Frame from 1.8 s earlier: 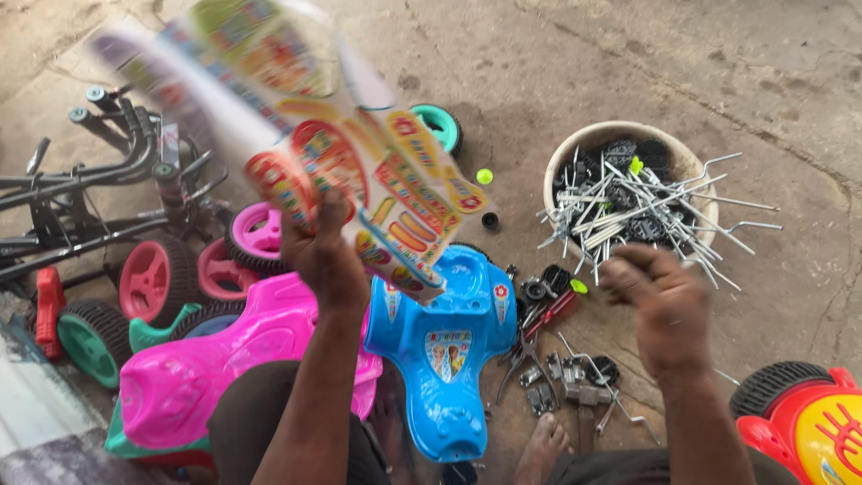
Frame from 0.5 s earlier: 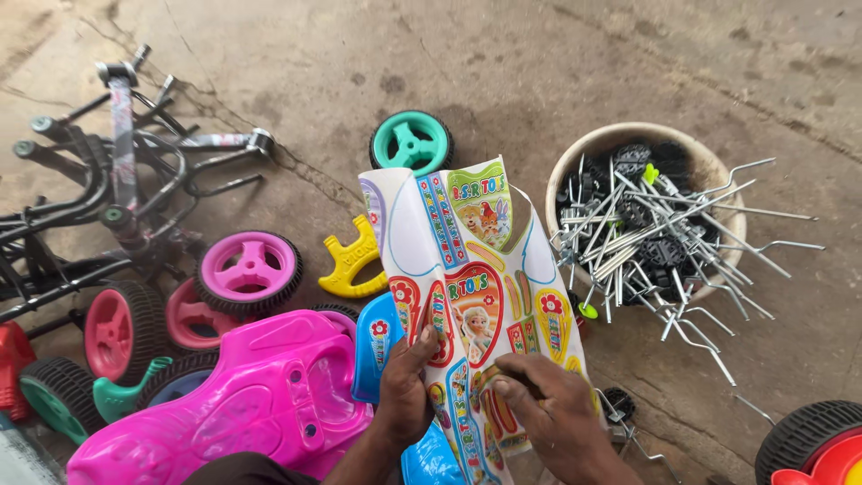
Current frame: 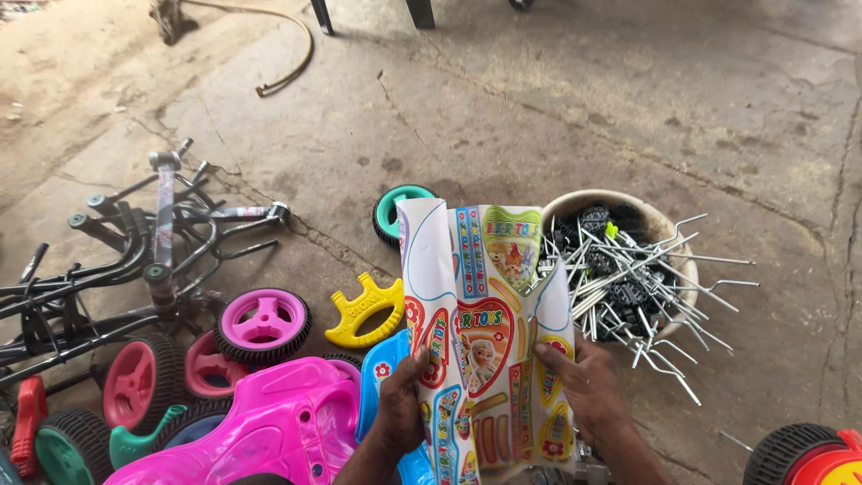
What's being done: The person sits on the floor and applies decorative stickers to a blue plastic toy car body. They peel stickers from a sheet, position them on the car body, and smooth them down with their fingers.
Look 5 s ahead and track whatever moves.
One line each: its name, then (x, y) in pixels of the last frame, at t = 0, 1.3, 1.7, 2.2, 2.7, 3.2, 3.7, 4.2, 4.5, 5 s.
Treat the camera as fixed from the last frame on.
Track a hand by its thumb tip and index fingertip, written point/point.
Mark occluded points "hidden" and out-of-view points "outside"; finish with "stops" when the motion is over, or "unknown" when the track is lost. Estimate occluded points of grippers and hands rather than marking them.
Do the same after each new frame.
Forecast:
colorful sticker sheet: (485, 330) (541, 324) (565, 334) (477, 333) (472, 270) (465, 298) (455, 336) (452, 346) (456, 339) (457, 348)
long blue-edged strip sticker: hidden (449, 434) (488, 453) (487, 401) (510, 395) (535, 389) hidden hidden hidden hidden
left hand: (420, 349)/(452, 347) (415, 360)/(434, 319) (462, 402)/(480, 365) (466, 359)/(474, 346) (512, 343)/(513, 319) (496, 353)/(498, 327) (485, 362)/(486, 347) (483, 382)/(481, 362) (496, 394)/(490, 372) (500, 393)/(499, 380)
right hand: (541, 345)/(544, 333) (681, 315)/(676, 306) (688, 314)/(703, 302) (495, 389)/(502, 368) (525, 340)/(530, 321) (533, 347)/(527, 331) (502, 378)/(510, 356) (506, 403)/(513, 383) (506, 405)/(511, 387) (516, 397)/(514, 396)

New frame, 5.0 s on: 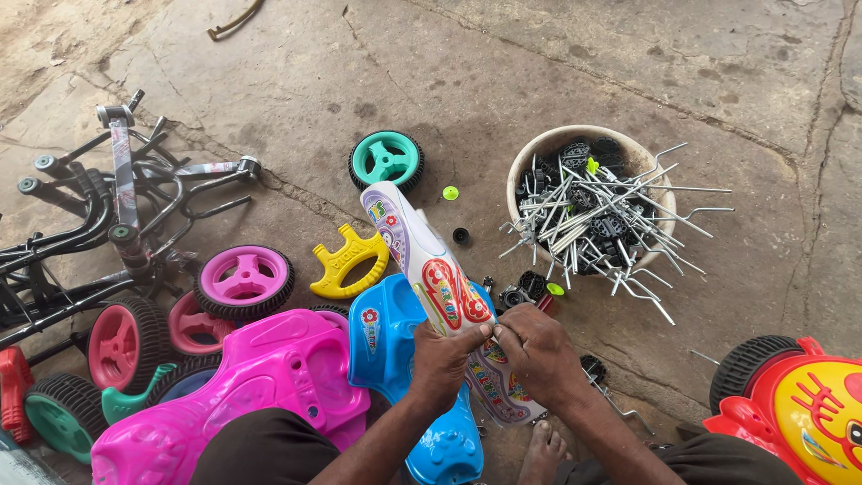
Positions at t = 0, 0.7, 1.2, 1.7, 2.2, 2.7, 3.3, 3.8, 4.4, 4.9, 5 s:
colorful sticker sheet: (442, 290) (408, 276) (440, 280) (437, 273) (448, 258) (455, 259) (464, 269) (472, 281) (462, 279) (470, 286) (472, 289)
long blue-edged strip sticker: hidden (475, 299) (481, 293) (476, 295) (471, 276) (477, 273) (483, 276) (492, 289) (478, 274) (481, 283) (480, 286)
left hand: (486, 328)/(484, 316) (419, 283)/(419, 261) (465, 309)/(470, 296) (464, 316)/(452, 289) (463, 313)/(434, 269) (468, 311)/(417, 260) (483, 321)/(432, 266) (480, 315)/(437, 268) (477, 313)/(433, 256) (482, 314)/(469, 277) (484, 314)/(468, 278)
right hand: (501, 331)/(500, 330) (522, 374)/(509, 302) (495, 330)/(494, 316) (481, 336)/(485, 317) (483, 332)/(482, 301) (481, 322)/(483, 300) (492, 315)/(491, 315) (501, 309)/(491, 313) (486, 324)/(482, 298) (495, 319)/(483, 309) (498, 316)/(484, 309)

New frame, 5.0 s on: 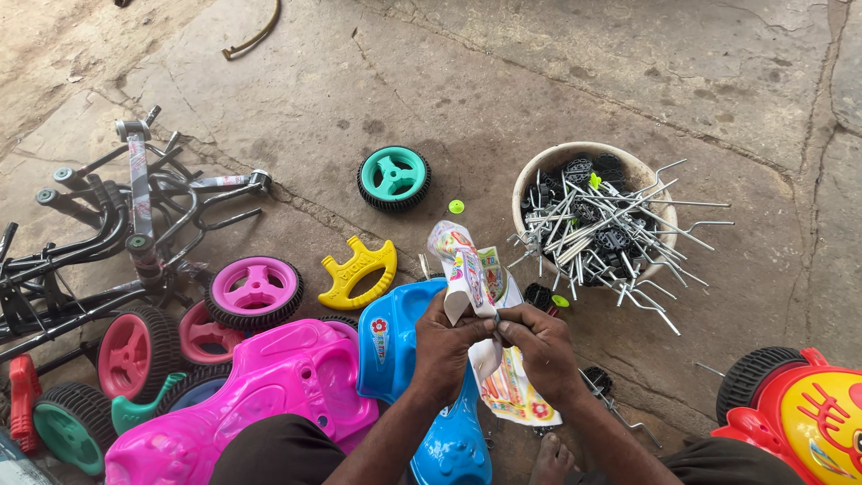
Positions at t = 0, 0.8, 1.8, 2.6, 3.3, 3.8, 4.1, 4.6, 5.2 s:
colorful sticker sheet: (481, 299) (493, 330) (482, 343) (556, 328) (550, 373) stops
long blue-edged strip sticker: (488, 296) (501, 291) (583, 312) (692, 250) (494, 342) (448, 365) (442, 364) (450, 372) (446, 354)
left hand: (492, 323)/(476, 288) (484, 324)/(469, 288) (437, 306)/(423, 264) (652, 343)/(634, 323) (475, 366)/(461, 324) (428, 319)/(438, 306) (414, 325)/(424, 310) (423, 353)/(418, 347) (420, 345)/(412, 344)
right hand: (505, 326)/(492, 319) (508, 317)/(498, 317) (577, 301)/(571, 310) (713, 261)/(700, 249) (507, 318)/(501, 324) (477, 308)/(463, 323) (459, 343)/(452, 350) (455, 351)/(461, 347) (458, 332)/(464, 331)

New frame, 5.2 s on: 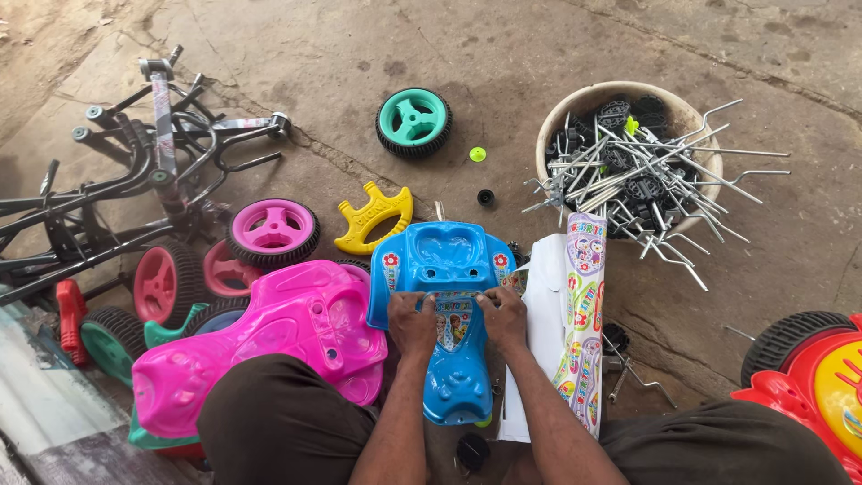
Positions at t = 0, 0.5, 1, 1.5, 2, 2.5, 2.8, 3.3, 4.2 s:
long blue-edged strip sticker: (454, 299) (455, 279) (455, 274) (455, 269) stops
left hand: (433, 293)/(425, 292) (431, 287)/(423, 287) (433, 287)/(423, 289) (433, 283)/(423, 286) (432, 283)/(422, 288) (428, 283)/(409, 279) (417, 284)/(402, 276) (452, 280)/(455, 255) (427, 284)/(443, 265)
right hand: (469, 280)/(477, 280) (472, 274)/(477, 275) (472, 275)/(479, 279) (472, 272)/(479, 277) (472, 268)/(478, 274) (470, 269)/(480, 276) (478, 274)/(490, 261) (475, 253)/(484, 243) (455, 298)/(447, 254)

